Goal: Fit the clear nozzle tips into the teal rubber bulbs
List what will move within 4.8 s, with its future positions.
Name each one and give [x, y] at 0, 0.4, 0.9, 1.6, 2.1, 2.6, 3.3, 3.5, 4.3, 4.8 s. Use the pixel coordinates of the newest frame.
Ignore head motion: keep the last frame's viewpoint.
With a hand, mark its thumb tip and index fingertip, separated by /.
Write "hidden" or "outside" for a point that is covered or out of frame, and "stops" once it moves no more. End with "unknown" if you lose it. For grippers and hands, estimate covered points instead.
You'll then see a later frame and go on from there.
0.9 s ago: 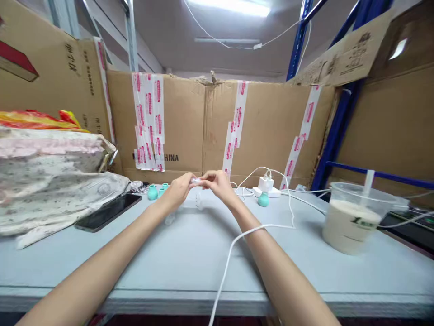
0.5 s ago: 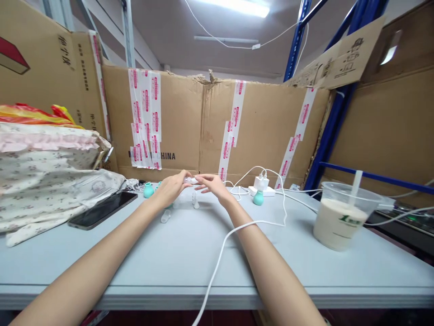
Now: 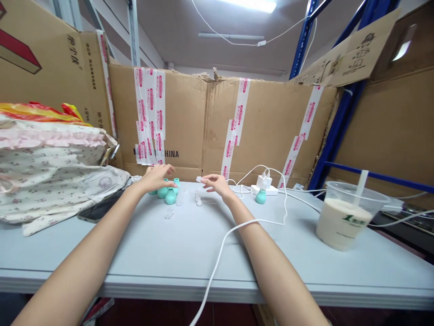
teal rubber bulb: [170, 186] [167, 186] [167, 162] [186, 174] [191, 179] [193, 183] [200, 174] [210, 172] [276, 201] [268, 204]
clear nozzle with white tip: [200, 179] [200, 179] [197, 175] [199, 169] [201, 176] [201, 181] [204, 161] [215, 158] [282, 191] [272, 192]
left hand: [179, 185]/[175, 173] [173, 196]/[173, 188] [165, 155]/[172, 151] [196, 172]/[198, 174] [198, 179]/[195, 179] [200, 184]/[196, 184] [186, 169]/[185, 163] [182, 167]/[180, 161] [174, 165]/[174, 162] [174, 165]/[175, 164]
right hand: [200, 179]/[202, 180] [200, 177]/[201, 178] [197, 177]/[198, 173] [201, 169]/[200, 168] [199, 177]/[197, 175] [198, 183]/[198, 183] [198, 175]/[201, 169] [207, 173]/[210, 168] [270, 201]/[276, 196] [253, 215]/[267, 201]

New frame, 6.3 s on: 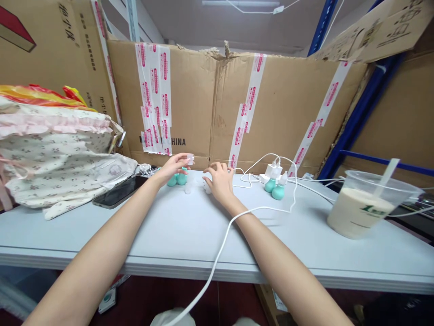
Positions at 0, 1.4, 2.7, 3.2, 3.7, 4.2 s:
clear plastic nozzle: [190, 160] [199, 171] [203, 168] [203, 168] [201, 162] hidden
left hand: [192, 160]/[193, 157] [202, 165]/[205, 170] [205, 162]/[205, 170] [204, 163]/[206, 167] [202, 160]/[204, 167] [198, 160]/[202, 162]
right hand: [204, 177]/[204, 174] [205, 164]/[202, 167] [204, 165]/[203, 165] [204, 165]/[204, 165] [206, 163]/[205, 161] [212, 162]/[207, 162]

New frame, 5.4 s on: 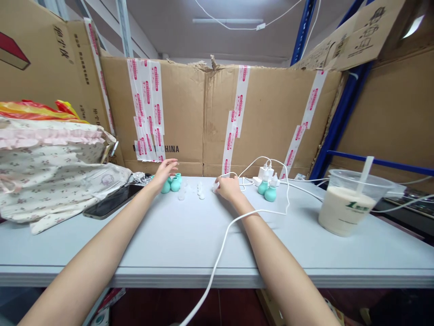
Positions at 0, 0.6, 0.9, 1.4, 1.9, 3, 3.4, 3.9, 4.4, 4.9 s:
left hand: [178, 162]/[177, 161] [176, 164]/[177, 162] [172, 161]/[174, 161] [170, 162]/[173, 161] [172, 162]/[174, 161] [201, 174]/[197, 175] [202, 174]/[201, 170] [205, 175]/[203, 173] [203, 172]/[202, 173] [204, 167]/[202, 170]
right hand: [217, 189]/[217, 184] [200, 182]/[201, 182] [195, 188]/[194, 188] [191, 190]/[191, 186] [194, 178]/[195, 179] [211, 168]/[211, 168] [206, 172]/[206, 171] [207, 173]/[207, 169] [207, 172]/[204, 167] [210, 168]/[207, 165]

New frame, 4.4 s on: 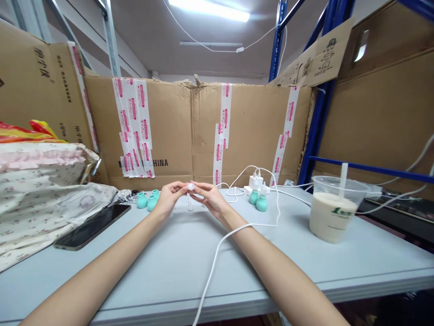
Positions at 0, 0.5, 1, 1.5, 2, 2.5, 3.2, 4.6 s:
left hand: [190, 187]/[190, 188] [190, 183]/[190, 186] [192, 184]/[190, 184] [193, 187]/[188, 186] [187, 185]/[185, 185] [187, 185]/[184, 185] [193, 189]/[191, 188] [174, 177]/[179, 179]
right hand: [194, 187]/[191, 182] [197, 184]/[194, 180] [197, 180]/[196, 179] [196, 179]/[195, 182] [194, 184]/[195, 182] [193, 184]/[194, 181] [198, 190]/[195, 184] [210, 175]/[209, 179]

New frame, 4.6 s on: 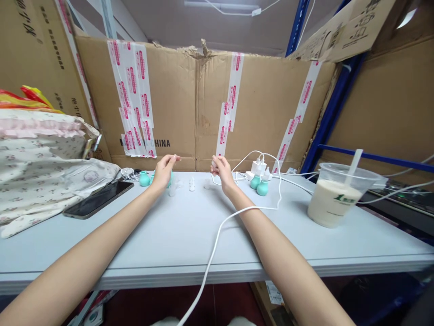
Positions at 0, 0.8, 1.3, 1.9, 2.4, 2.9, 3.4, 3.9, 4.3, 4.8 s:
clear plastic nozzle: [209, 185] [200, 169] [194, 168] [193, 163] [195, 170] [197, 170] [192, 185] [195, 164] stops
left hand: [177, 156]/[181, 159] [196, 177]/[196, 168] [193, 171]/[191, 165] [193, 168]/[195, 164] [194, 174]/[199, 172] [196, 177]/[197, 180] [194, 187]/[196, 193] [195, 171]/[196, 170] stops
right hand: [213, 156]/[212, 161] [198, 172]/[198, 171] [195, 169]/[199, 163] [200, 164]/[199, 158] [199, 171]/[205, 173] [203, 174]/[206, 177] [197, 190]/[196, 193] [200, 164]/[205, 166] [200, 164]/[201, 164] [198, 167]/[204, 169]

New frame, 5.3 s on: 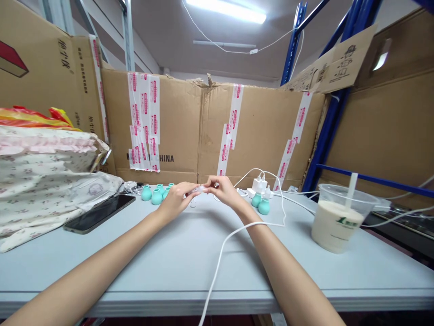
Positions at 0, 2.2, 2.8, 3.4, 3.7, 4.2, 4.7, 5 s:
teal rubber bulb: [157, 197] [155, 186] [192, 190] [192, 193] stops
left hand: [199, 193]/[201, 187] [160, 188]/[152, 183] [197, 192]/[197, 191] [200, 195]/[194, 196] [199, 200]/[193, 197] [198, 201]/[193, 197] [199, 200]/[193, 196] [202, 197]/[195, 195]
right hand: [202, 188]/[208, 190] [205, 182]/[207, 182] [204, 181]/[206, 182] [200, 188]/[203, 190] [198, 193]/[200, 195] [197, 194]/[199, 195] [196, 194]/[198, 195] [200, 192]/[200, 193]

